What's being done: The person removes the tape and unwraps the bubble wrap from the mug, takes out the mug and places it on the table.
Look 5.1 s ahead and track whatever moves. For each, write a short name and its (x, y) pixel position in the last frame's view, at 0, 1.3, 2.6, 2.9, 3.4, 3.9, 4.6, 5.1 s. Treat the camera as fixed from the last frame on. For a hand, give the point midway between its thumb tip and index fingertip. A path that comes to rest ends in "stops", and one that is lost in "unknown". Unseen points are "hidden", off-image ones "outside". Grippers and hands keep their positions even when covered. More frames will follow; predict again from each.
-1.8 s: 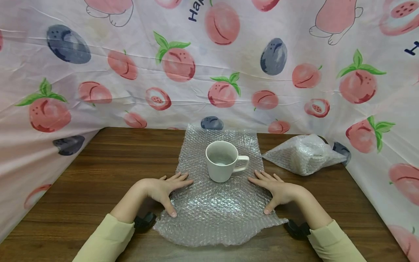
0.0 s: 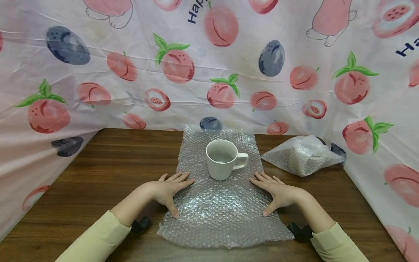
white ceramic mug: (221, 159) (221, 159) (221, 160) (221, 160) (221, 159) (215, 155) (202, 148) (190, 144)
left hand: (181, 195) (203, 154) (211, 156) (211, 156) (210, 154) (204, 151) (192, 144) (180, 140)

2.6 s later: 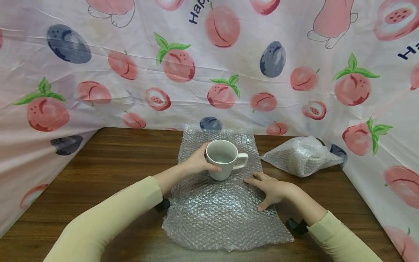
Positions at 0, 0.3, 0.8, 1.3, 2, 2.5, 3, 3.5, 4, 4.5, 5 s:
white ceramic mug: (221, 160) (221, 160) (221, 159) (215, 155) (202, 148) (190, 143) (178, 141) (167, 138) (158, 137) (155, 139) (153, 142)
left hand: (211, 156) (211, 155) (210, 154) (204, 151) (192, 144) (181, 139) (169, 137) (158, 134) (149, 133) (146, 135) (144, 138)

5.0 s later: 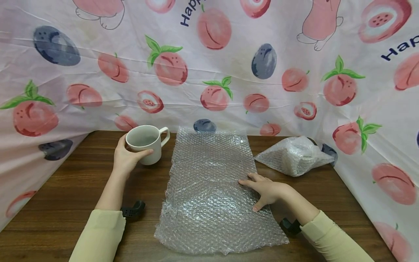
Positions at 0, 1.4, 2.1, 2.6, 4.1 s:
left hand: (136, 141) (134, 144) (135, 144) (134, 144) (162, 124)

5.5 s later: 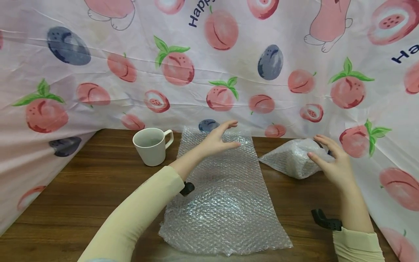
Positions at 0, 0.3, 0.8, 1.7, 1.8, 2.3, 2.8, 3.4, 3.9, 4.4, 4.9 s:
left hand: (231, 132) (240, 134) (255, 138) (270, 146) (272, 147) (279, 152) (283, 154) stops
right hand: (303, 146) (307, 147) (312, 149) (313, 154) (313, 155) (311, 157) (311, 157) (309, 157) (307, 158) (305, 157) (303, 156)

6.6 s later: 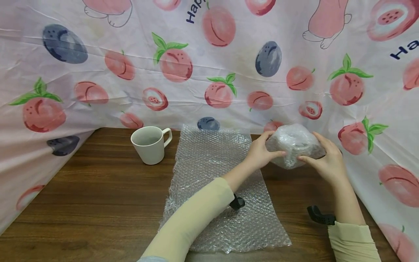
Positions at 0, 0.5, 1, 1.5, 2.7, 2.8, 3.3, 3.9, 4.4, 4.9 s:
bubble-wrapped mug: (293, 146) (286, 145) (276, 146) (262, 147) (234, 153) (232, 153) (227, 154) stops
left hand: (274, 142) (266, 142) (257, 144) (242, 146) (215, 151) (214, 152) (209, 152) (208, 154) stops
right hand: (298, 145) (291, 145) (282, 147) (267, 148) (237, 152) (236, 152) (231, 153) stops

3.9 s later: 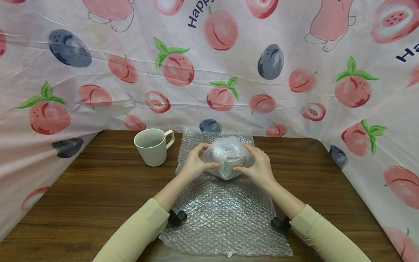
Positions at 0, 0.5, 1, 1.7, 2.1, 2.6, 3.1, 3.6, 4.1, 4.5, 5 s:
right hand: (231, 156) (230, 157) (231, 157) (230, 151) (225, 149) (215, 147) (210, 149) (211, 154) (213, 160) stops

